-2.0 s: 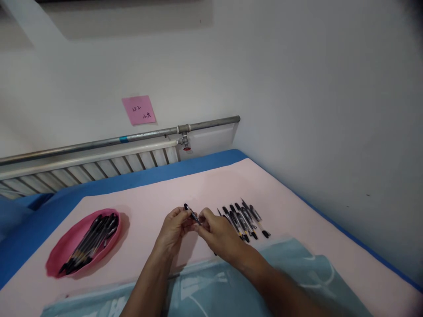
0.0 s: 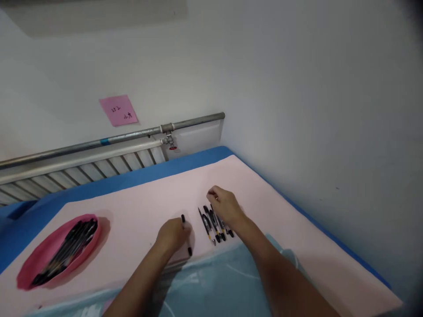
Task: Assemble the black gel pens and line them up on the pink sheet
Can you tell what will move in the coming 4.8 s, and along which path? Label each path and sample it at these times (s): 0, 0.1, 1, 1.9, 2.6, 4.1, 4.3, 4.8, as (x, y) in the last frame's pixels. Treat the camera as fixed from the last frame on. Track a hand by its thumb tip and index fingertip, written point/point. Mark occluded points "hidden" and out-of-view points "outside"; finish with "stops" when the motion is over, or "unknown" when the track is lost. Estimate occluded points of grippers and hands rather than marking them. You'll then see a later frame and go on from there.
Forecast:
gel pen with clear barrel and black grip: (187, 236) (186, 230) (222, 196) (181, 228) (180, 228) stops
thin black ink refill: (206, 225) (206, 225) (199, 219) (160, 208) (160, 207) (157, 207) stops
left hand: (189, 226)/(183, 232) (190, 222)/(185, 229) (202, 227)/(197, 231) (167, 212)/(168, 210) (168, 214)/(168, 214) (167, 215)/(165, 220) stops
right hand: (211, 195)/(208, 197) (207, 197)/(205, 200) (213, 190)/(214, 201) (178, 228)/(178, 232) (178, 231)/(180, 235) stops

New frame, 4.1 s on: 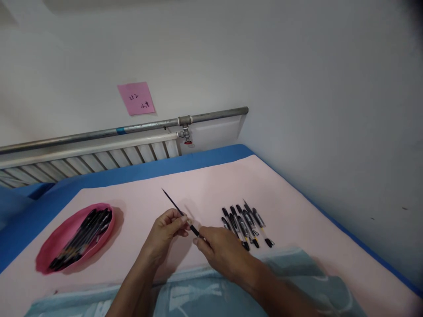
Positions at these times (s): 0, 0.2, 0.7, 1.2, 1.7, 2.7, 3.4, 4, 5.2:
gel pen with clear barrel and black grip: (201, 238) (201, 237) (201, 236) (200, 236) (199, 235) (241, 206) (212, 228) (208, 235) (203, 237)
thin black ink refill: (176, 206) (176, 207) (173, 208) (176, 208) (179, 212) (238, 182) (197, 214) hidden hidden
left hand: (188, 217)/(185, 222) (189, 217)/(186, 222) (188, 217)/(185, 222) (188, 218)/(186, 223) (172, 208)/(177, 204) (241, 252)/(239, 247) (191, 216)/(193, 211) (190, 223)/(193, 220) (193, 216)/(184, 227)
right hand: (198, 238)/(200, 242) (198, 237)/(200, 238) (197, 237)/(200, 242) (198, 237)/(198, 238) (196, 236)/(199, 243) (235, 201)/(239, 213) (208, 229)/(214, 236) (207, 237)/(209, 240) (197, 236)/(194, 241)

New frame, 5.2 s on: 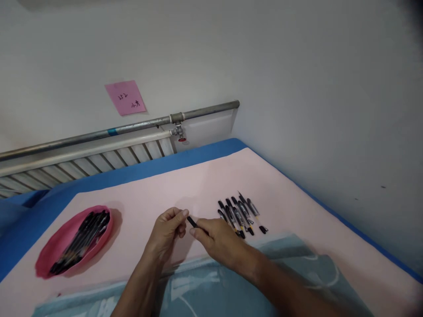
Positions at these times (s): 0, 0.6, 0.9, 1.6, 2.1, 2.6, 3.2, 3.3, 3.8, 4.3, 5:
gel pen with clear barrel and black grip: (200, 229) (203, 238) (204, 240) (200, 229) (203, 239) (203, 243) (245, 199) (247, 199) (216, 226) (201, 229) (201, 229)
clear pen cap with black clip: (223, 216) (223, 216) (223, 216) (223, 216) (223, 216) (223, 216) (226, 218) (226, 218) (179, 203) (177, 211) (189, 217)
left hand: (189, 210)/(181, 221) (184, 207)/(191, 206) (187, 210)/(189, 213) (189, 211)/(190, 216) (189, 211)/(191, 211) (186, 210)/(186, 215) (226, 215)/(220, 215) (223, 218)/(218, 215) (181, 202)/(181, 203) (174, 208)/(176, 206) (189, 214)/(186, 216)
right hand: (194, 229)/(192, 233) (195, 224)/(197, 239) (194, 225)/(194, 237) (194, 225)/(193, 233) (193, 225)/(191, 233) (190, 226)/(189, 241) (239, 181)/(234, 191) (239, 181)/(234, 192) (207, 215)/(212, 229) (195, 230)/(198, 239) (197, 231)/(196, 218)

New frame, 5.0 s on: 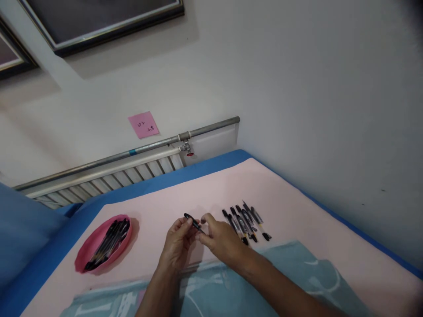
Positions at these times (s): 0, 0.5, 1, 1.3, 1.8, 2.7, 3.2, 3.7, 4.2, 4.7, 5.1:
gel pen with clear barrel and black grip: (204, 232) (203, 235) (137, 233) (107, 232) hidden hidden hidden hidden hidden hidden hidden
clear pen cap with black clip: (191, 219) (193, 223) (134, 221) (108, 220) hidden hidden hidden hidden hidden hidden hidden
gel pen with clear barrel and black grip: (231, 225) (231, 225) (231, 225) (231, 225) (231, 225) (216, 212) (239, 197) (214, 218) (207, 226) stops
thin black ink refill: hidden hidden hidden hidden hidden (229, 227) (226, 222) (188, 206) (182, 207) stops
left hand: (192, 218)/(191, 221) (201, 224)/(199, 226) unknown
right hand: (200, 234)/(200, 223) (201, 237)/(194, 218) (198, 236)/(196, 222) (199, 237)/(196, 225) (236, 191)/(234, 190) (226, 203)/(225, 207) (233, 195)/(235, 201) (212, 219)/(211, 223) (206, 228)/(207, 232) stops

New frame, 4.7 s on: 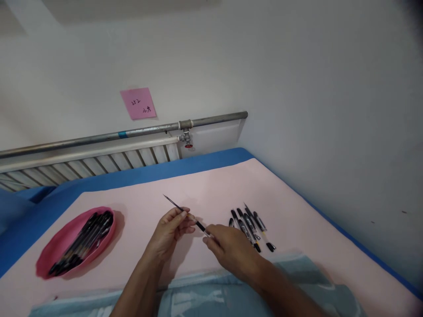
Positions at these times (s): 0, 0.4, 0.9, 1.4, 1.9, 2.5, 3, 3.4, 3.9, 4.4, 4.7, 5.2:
gel pen with clear barrel and black grip: (208, 233) (208, 234) (207, 235) (207, 236) (208, 236) (210, 233) (256, 204) (270, 208) (270, 214) (217, 238) (209, 239) (209, 238)
thin black ink refill: (180, 208) (181, 208) (178, 210) (177, 210) (178, 211) (194, 214) (255, 179) (259, 177) (254, 179) (198, 213) hidden hidden
left hand: (188, 212)/(188, 210) (189, 212)/(190, 212) (187, 213)/(188, 213) (188, 213)/(188, 214) (189, 214)/(189, 216) (189, 215)/(194, 211) (215, 234)/(216, 229) (245, 251)/(244, 251) (237, 245)/(237, 248) (190, 214)/(190, 209) (186, 214)/(187, 207) (195, 219)/(193, 216)
right hand: (208, 237)/(207, 239) (208, 237)/(207, 238) (207, 238)/(206, 239) (207, 238)/(206, 239) (208, 239)/(209, 241) (207, 231)/(207, 238) (246, 200)/(242, 204) (253, 200)/(247, 203) (252, 203)/(247, 208) (210, 236)/(214, 245) (205, 239)/(209, 247) (205, 238)/(204, 243)

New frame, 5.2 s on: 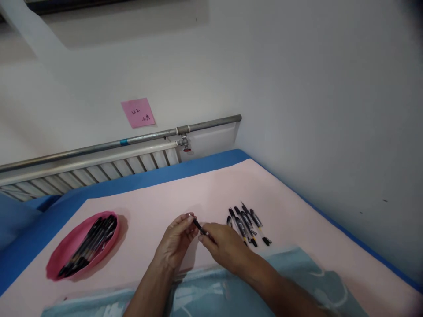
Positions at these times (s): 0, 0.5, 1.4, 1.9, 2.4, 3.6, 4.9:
gel pen with clear barrel and black grip: (206, 233) (202, 240) (203, 243) (204, 247) (202, 250) (187, 234) (197, 248)
clear pen cap with black clip: (229, 222) (229, 222) (229, 222) (229, 222) (229, 222) hidden (212, 215)
left hand: (193, 218)/(192, 215) (189, 216)/(193, 214) (189, 214)/(193, 218) (192, 219)/(193, 221) (190, 216)/(193, 218) (186, 214)/(189, 213) (207, 230)/(210, 235)
right hand: (203, 235)/(203, 240) (198, 235)/(198, 246) (196, 237)/(196, 245) (196, 238)/(198, 248) (196, 239)/(200, 251) (228, 217)/(227, 219) (214, 211)/(213, 212)

